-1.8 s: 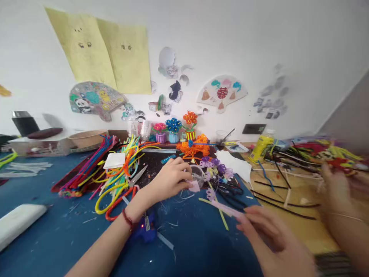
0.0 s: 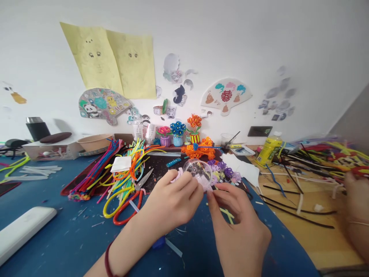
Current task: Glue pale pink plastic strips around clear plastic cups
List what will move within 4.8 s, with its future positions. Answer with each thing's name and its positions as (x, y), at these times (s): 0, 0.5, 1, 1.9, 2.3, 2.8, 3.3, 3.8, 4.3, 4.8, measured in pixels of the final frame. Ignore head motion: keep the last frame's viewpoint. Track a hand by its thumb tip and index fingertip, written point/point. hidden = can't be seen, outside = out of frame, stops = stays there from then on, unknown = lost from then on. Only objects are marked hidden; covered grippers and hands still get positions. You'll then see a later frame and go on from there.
clear plastic cup with pink strips: (198, 176) (199, 177) (202, 177) (183, 188) (170, 175) (167, 175) (177, 170) (180, 173) (178, 177) (174, 180)
pale pink strip: (207, 186) (206, 185) (203, 188) (193, 192) (178, 174) (173, 175) hidden hidden hidden hidden
blue hot glue gun: (159, 242) (159, 242) (159, 242) (159, 242) (159, 242) (159, 242) (159, 242) (150, 237) (64, 252) (73, 244)
left hand: (198, 190)/(195, 194) (200, 199)/(200, 192) (196, 204)/(200, 198) (176, 174)/(178, 184) (166, 163)/(167, 171) (164, 164)/(164, 172) (152, 176)/(154, 170) (136, 254)/(138, 251) (57, 276)/(51, 274) (127, 217)/(132, 199)
right hand: (212, 193)/(217, 189) (207, 194)/(210, 200) (207, 194)/(214, 208) (191, 174)/(193, 172) (173, 175)/(177, 162) (172, 187)/(169, 162) (182, 182)/(179, 163) (185, 180)/(184, 165) (184, 182)/(182, 169) (181, 187)/(177, 172)

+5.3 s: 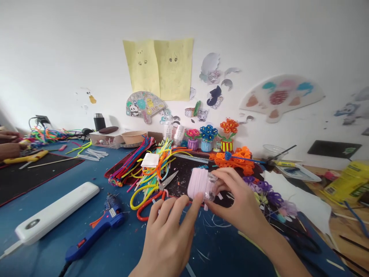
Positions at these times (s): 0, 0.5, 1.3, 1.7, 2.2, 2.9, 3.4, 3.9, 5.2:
clear plastic cup with pink strips: (202, 184) (203, 185) (203, 186) (204, 184) (205, 185) (205, 186) (198, 201) (197, 209) (198, 203)
left hand: (185, 217)/(202, 197) (185, 215)/(200, 201) (185, 212)/(205, 196) (184, 212)/(203, 199) (194, 198)/(202, 187) (194, 194)/(207, 184) (186, 182)/(197, 182) (189, 186)/(195, 191) (191, 191)/(195, 181)
right hand: (208, 198)/(209, 176) (208, 198)/(210, 176) (209, 197)/(210, 177) (210, 196)/(212, 176) (211, 195)/(215, 181) (212, 198)/(211, 184) (208, 210)/(204, 184) (205, 219)/(200, 192) (207, 213)/(202, 186)

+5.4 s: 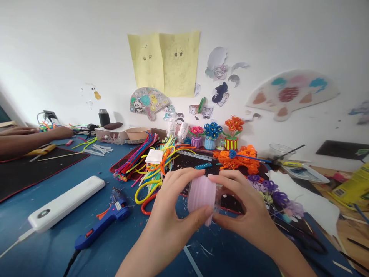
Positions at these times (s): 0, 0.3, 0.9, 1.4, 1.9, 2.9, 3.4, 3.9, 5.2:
clear plastic cup with pink strips: (204, 197) (204, 198) (205, 196) (216, 182) (221, 181) (207, 190) (208, 191) (205, 195) (202, 210)
left hand: (208, 206)/(206, 175) (203, 208)/(207, 175) (202, 209)/(209, 173) (206, 198)/(210, 199) (204, 195)/(210, 198) (183, 203)/(202, 186) (184, 207)/(205, 188) (191, 196)/(193, 176) (204, 195)/(204, 194)
right hand: (213, 207)/(210, 182) (212, 210)/(209, 182) (211, 206)/(211, 180) (218, 192)/(229, 172) (220, 191)/(239, 173) (213, 203)/(209, 172) (214, 203)/(208, 174) (212, 206)/(204, 176) (215, 219)/(197, 197)

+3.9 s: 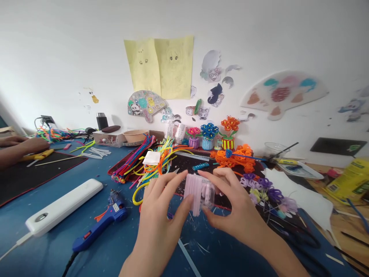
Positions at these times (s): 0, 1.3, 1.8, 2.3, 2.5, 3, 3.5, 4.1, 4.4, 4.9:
clear plastic cup with pink strips: (199, 193) (197, 208) (197, 210) (199, 210) (200, 198) (206, 197) (210, 196) (212, 196) (212, 195) (210, 192)
left hand: (186, 195)/(187, 175) (198, 193)/(199, 192) (195, 192)/(200, 196) (192, 185)/(189, 209) (189, 181)/(189, 205) (189, 182)/(200, 211) (198, 185)/(199, 212) (198, 186)/(201, 212) (210, 193)/(206, 210) (221, 197)/(210, 200)
right hand: (207, 204)/(198, 174) (211, 216)/(192, 195) (211, 222)/(191, 194) (210, 222)/(195, 178) (205, 208)/(200, 172) (199, 218)/(200, 171) (202, 211)/(200, 175) (204, 212)/(202, 175) (207, 211)/(203, 175) (206, 206)/(205, 173)

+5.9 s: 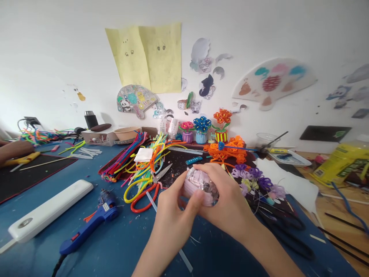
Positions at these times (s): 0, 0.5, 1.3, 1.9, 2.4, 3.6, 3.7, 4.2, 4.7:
clear plastic cup with pink strips: (201, 187) (199, 188) (203, 185) (206, 194) (202, 187) (216, 199) (217, 199) (219, 202) (200, 177)
left hand: (204, 190)/(195, 174) (204, 194)/(192, 174) (208, 201)/(192, 171) (206, 210)/(201, 194) (183, 210)/(199, 199) (193, 226)/(202, 205) unknown
right hand: (194, 195)/(193, 169) (195, 198)/(193, 175) (199, 193)/(198, 167) (196, 200)/(207, 179) (196, 202)/(200, 164) (214, 192)/(242, 196) (211, 192)/(239, 193) (205, 201)/(236, 185) (197, 197)/(205, 164)

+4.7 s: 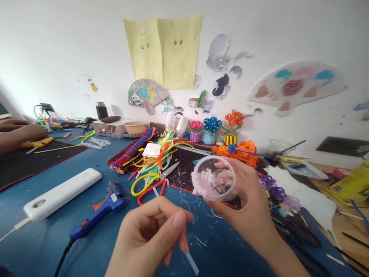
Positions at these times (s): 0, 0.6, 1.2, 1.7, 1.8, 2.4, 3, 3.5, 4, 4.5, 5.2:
clear plastic cup with pink strips: (214, 178) (197, 198) (205, 183) (200, 184) (199, 184) (200, 186) (220, 175) (220, 167) (218, 168) (220, 167) (214, 174)
pale pink strip: hidden hidden hidden hidden hidden hidden (190, 181) (190, 181) (193, 173) (198, 176) (198, 167)
left hand: (179, 202)/(182, 226) (191, 185)/(189, 201) (204, 164)/(195, 177) (199, 165)/(188, 178) (199, 165)/(189, 178) (198, 170)/(199, 179) (189, 164)/(196, 164) (185, 171)/(192, 172) (195, 185)/(191, 186) (194, 180)/(195, 185) (204, 173)/(203, 176)
right hand: (209, 199)/(221, 166) (208, 185)/(197, 173) (204, 195)/(204, 166) (205, 194)/(201, 171) (202, 197)/(200, 173) (203, 204)/(200, 172) (229, 174)/(225, 173) (229, 170)/(228, 168) (226, 174)/(222, 177) (229, 171)/(223, 173) (219, 177)/(214, 178)

